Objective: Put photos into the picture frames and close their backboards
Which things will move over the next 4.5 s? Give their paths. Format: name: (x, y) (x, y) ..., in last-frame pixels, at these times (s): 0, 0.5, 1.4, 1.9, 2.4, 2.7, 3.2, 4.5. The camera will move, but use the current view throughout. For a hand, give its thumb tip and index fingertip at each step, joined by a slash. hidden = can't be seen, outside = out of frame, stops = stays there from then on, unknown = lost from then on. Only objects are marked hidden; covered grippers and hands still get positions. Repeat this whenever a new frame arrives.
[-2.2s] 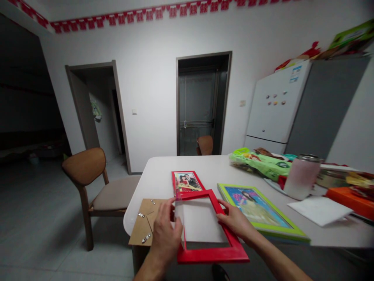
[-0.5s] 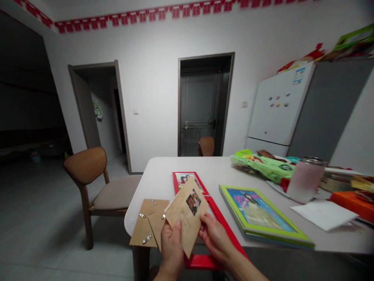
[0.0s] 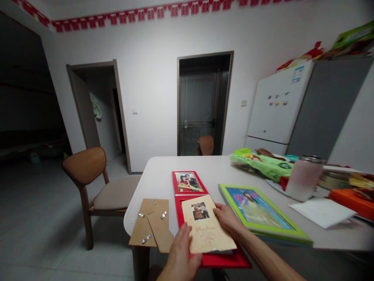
brown backboard with stand: (151, 222) (151, 222) (158, 216) (199, 225) (200, 224) (202, 225) (199, 226) hidden
left hand: (194, 257)/(190, 227) (199, 263)/(193, 231) (158, 242)/(157, 220) (201, 252)/(198, 234) (211, 271)/(199, 236) (210, 270)/(198, 235) (209, 268)/(199, 238) (208, 274)/(196, 236)
right hand: (214, 211)/(204, 207) (208, 212)/(210, 209) (175, 234)/(168, 216) (220, 242)/(209, 227) (210, 223)/(207, 216) (212, 221)/(213, 224) (194, 207)/(193, 208) unknown

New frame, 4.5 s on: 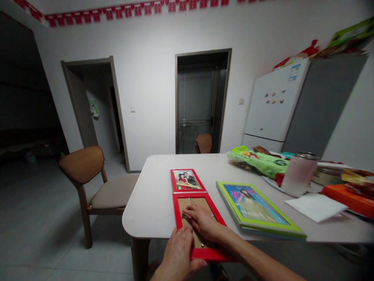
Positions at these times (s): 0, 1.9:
red picture frame (for purple wedding photo): (200, 224) (226, 205)

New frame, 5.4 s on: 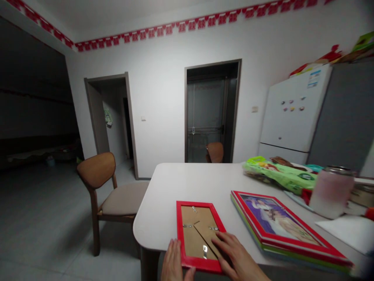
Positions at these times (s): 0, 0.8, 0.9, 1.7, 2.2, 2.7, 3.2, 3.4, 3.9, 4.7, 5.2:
red picture frame (for red-dress couple photo): (202, 233) (204, 233) (205, 234) (203, 233) (202, 235) (205, 234) (211, 237) (211, 237) (209, 234) (214, 234) (216, 237)
photo of couple with red dress: (207, 190) (207, 190) (207, 190) (207, 190) (207, 190) (207, 190) (207, 190) (207, 190) (207, 233) (183, 218) (182, 230)
brown backboard with metal clips: (200, 231) (201, 231) (201, 232) (200, 227) (198, 234) (199, 230) (189, 220) (167, 221) (164, 228) (159, 226) (159, 226)
right hand: (219, 255)/(211, 240) (215, 222)/(213, 224) (213, 226)/(209, 224) (188, 221)/(189, 226) (194, 210)/(196, 210) (209, 243)/(204, 228) (197, 225)/(192, 215) (199, 223)/(197, 212) (227, 228)/(224, 215) (230, 225)/(225, 210) (231, 232)/(227, 222)

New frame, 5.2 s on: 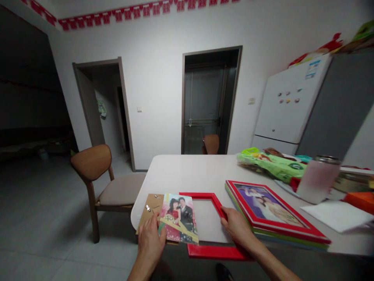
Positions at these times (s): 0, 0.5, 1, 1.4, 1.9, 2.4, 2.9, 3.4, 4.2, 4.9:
photo of couple with red dress: (179, 218) (181, 218) (181, 199) (217, 213) (212, 218) (208, 220) (212, 216) (212, 216) hidden hidden
brown backboard with metal clips: (152, 213) (152, 213) (152, 213) (152, 213) (152, 213) (152, 213) (159, 215) (182, 214) (209, 219) (208, 221)
left hand: (161, 227)/(159, 213) (178, 244)/(182, 219) (176, 210)/(175, 199) (193, 223)/(188, 206) (199, 250)/(197, 227) (210, 257)/(202, 231) (147, 238)/(146, 217) (177, 240)/(175, 217) (207, 251)/(202, 230) (205, 257)/(197, 229)
right hand: (225, 217)/(221, 208) (190, 213)/(187, 208) (197, 208)/(194, 207) (223, 203)/(215, 197) (219, 207)/(213, 204) (217, 212)/(216, 200) (169, 234)/(169, 217) (202, 234)/(192, 217) (222, 226)/(216, 217) (218, 213)/(214, 216)

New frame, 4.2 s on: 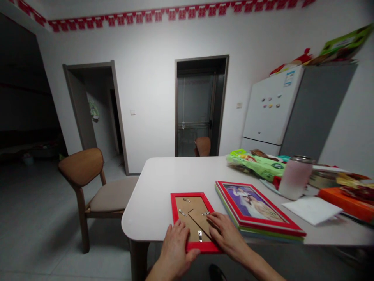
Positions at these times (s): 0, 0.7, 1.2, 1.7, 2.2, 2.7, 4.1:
red picture frame (for red-dress couple photo): (195, 221) (196, 223) (194, 222) (195, 223) (194, 224) (193, 224) (192, 230)
brown backboard with metal clips: (194, 219) (194, 221) (192, 220) (192, 220) (191, 221) (189, 220) (189, 228)
left hand: (197, 252)/(192, 231) (194, 258)/(187, 231) (193, 258)/(188, 230) (193, 259)/(188, 231) (192, 257)/(187, 231) (190, 260)/(186, 232) (193, 275)/(186, 237)
right hand: (211, 226)/(205, 217) (208, 213)/(204, 217) (204, 236)/(197, 235) (198, 239)/(193, 239) (202, 252)/(196, 251) (194, 230)/(186, 224) (186, 201)/(187, 203)

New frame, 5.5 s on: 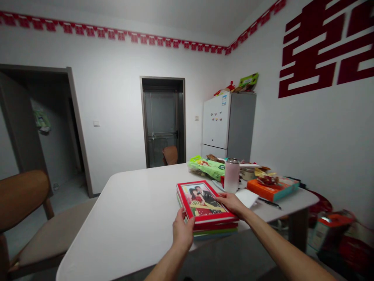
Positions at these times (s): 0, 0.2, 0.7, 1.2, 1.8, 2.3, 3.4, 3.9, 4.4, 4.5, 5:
red picture frame (for purple wedding photo): (209, 226) (209, 226) (169, 216) (147, 205) hidden hidden (115, 205) stops
red picture frame (for red-dress couple photo): (205, 201) (204, 203) (168, 197) (148, 191) (138, 193) (138, 193) (144, 219) (149, 265) (153, 259) stops
photo of couple with red dress: (203, 200) (203, 202) (168, 196) (148, 189) (140, 190) (140, 190) (146, 215) hidden hidden hidden hidden
brown backboard with metal clips: hidden hidden hidden hidden hidden hidden hidden (149, 262) (153, 255) stops
stack of green picture frames: (210, 233) (210, 233) (171, 223) (144, 211) (144, 215) stops
left hand: (196, 215)/(189, 205) (195, 218)/(191, 210) (159, 213)/(158, 210) (138, 211)/(137, 205) (147, 202)/(138, 176) (123, 182)/(134, 203) (141, 225)/(143, 217) outside/(171, 271) outside/(175, 270) outside/(175, 270) (130, 261)/(128, 239)
right hand: (213, 198)/(213, 199) (217, 200)/(216, 206) (182, 202)/(179, 206) (160, 193)/(161, 192) (148, 200)/(156, 172) (150, 178)/(146, 199) (152, 207)/(154, 197) (165, 238)/(155, 235) (170, 240)/(165, 228) (170, 240)/(166, 228) (166, 239)/(162, 234)

